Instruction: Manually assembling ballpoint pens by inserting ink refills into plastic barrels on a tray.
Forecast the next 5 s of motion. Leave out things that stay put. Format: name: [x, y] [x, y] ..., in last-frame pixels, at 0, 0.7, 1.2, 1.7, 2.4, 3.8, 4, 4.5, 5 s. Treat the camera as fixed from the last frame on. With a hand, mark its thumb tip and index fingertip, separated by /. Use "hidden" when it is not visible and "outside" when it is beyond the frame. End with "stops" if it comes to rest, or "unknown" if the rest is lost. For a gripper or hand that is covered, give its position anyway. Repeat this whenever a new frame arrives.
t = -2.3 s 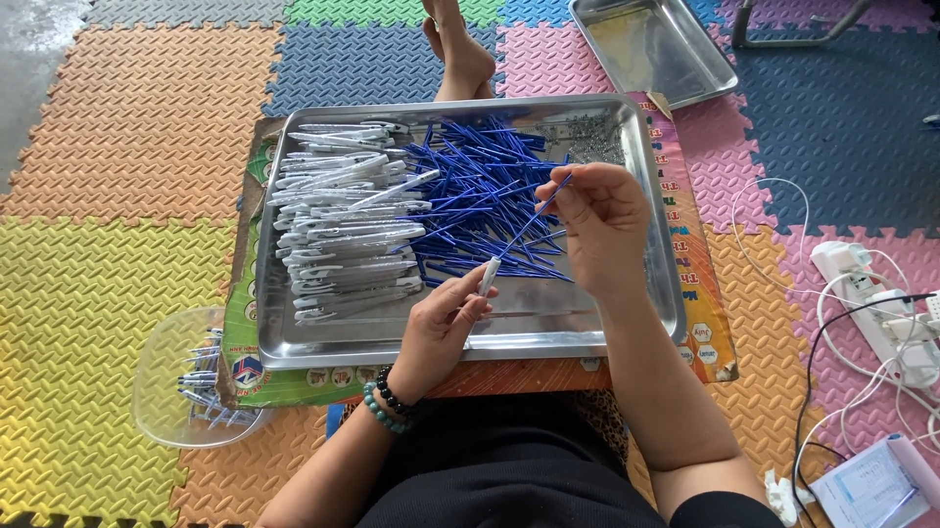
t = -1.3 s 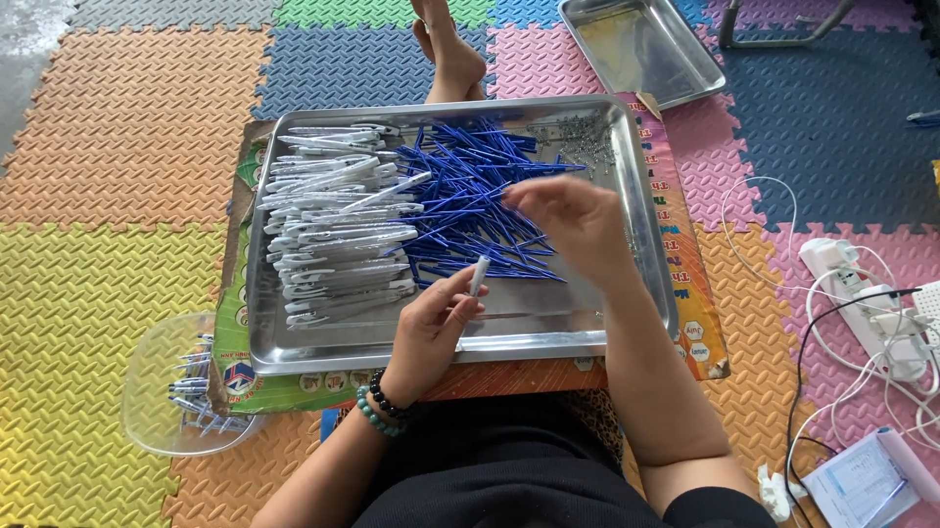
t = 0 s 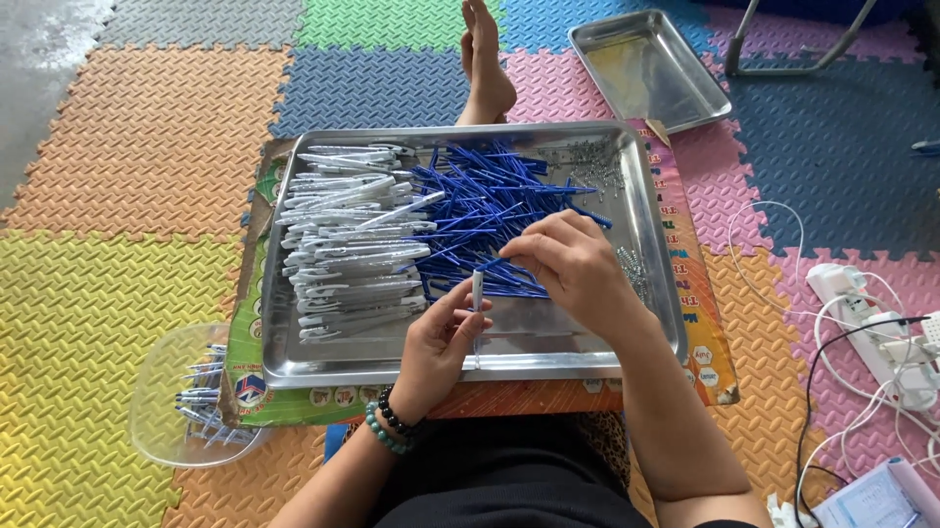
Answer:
white plastic pen barrel: [477, 304] [482, 309] [483, 305] [482, 300] [478, 297] [481, 291] [479, 290] [156, 298] hidden
left hand: [479, 319]/[474, 272] [480, 322]/[486, 283] [477, 322]/[486, 287] [476, 320]/[484, 287] [473, 317]/[479, 286] [474, 313]/[481, 285] [473, 309]/[480, 282] [182, 326]/[160, 305] [159, 343]/[140, 327]
right hand: [513, 254]/[506, 254] [502, 262]/[494, 238] [502, 254]/[495, 238] [503, 254]/[489, 249] [495, 263]/[486, 263] [499, 250]/[493, 253] [498, 248]/[489, 248] [570, 266]/[566, 249] [594, 290]/[597, 285]

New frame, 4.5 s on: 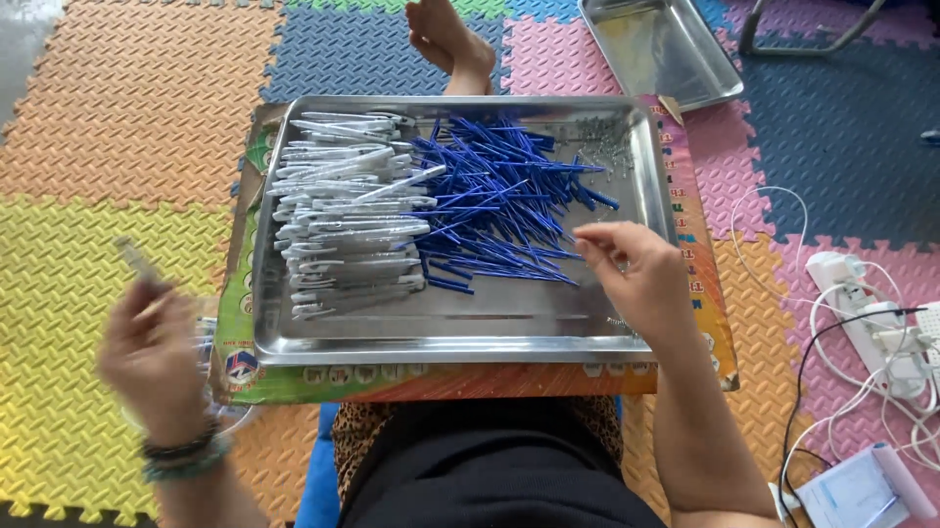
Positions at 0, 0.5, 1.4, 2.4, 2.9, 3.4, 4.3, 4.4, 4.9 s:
white plastic pen barrel: hidden hidden hidden [397, 262] [396, 257] [373, 272] [490, 307] stops
left hand: [173, 299]/[148, 278] [150, 316]/[130, 298] [391, 270]/[397, 259] [386, 284]/[373, 254] [376, 291]/[376, 275] [365, 281]/[331, 240] [496, 320]/[488, 284] stops
right hand: [579, 249]/[576, 232] [602, 275]/[605, 269] [589, 271]/[584, 261] [593, 276]/[592, 262] [593, 277]/[592, 263] [589, 280]/[589, 267] [493, 298]/[494, 281] [492, 300]/[495, 285] [497, 303]/[495, 289]

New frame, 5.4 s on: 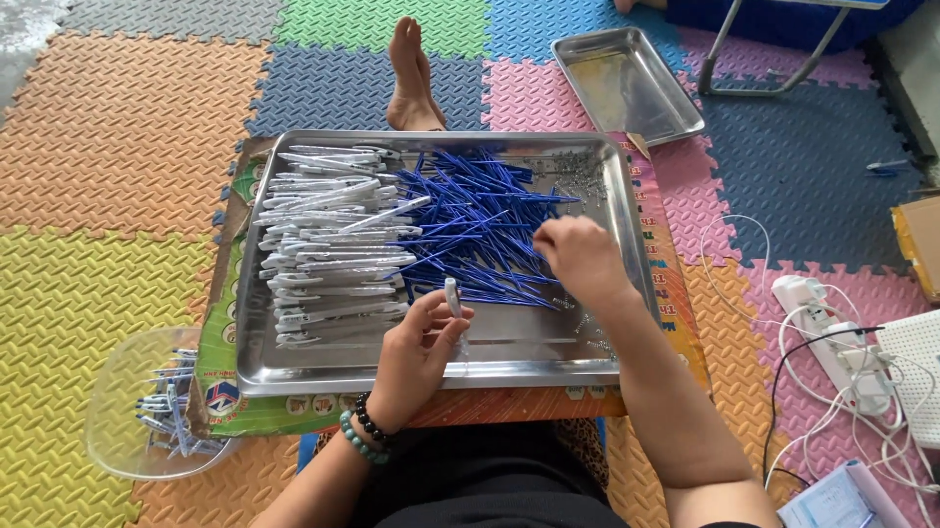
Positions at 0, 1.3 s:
right hand: [540, 245]/[541, 242] [495, 249]/[494, 222]

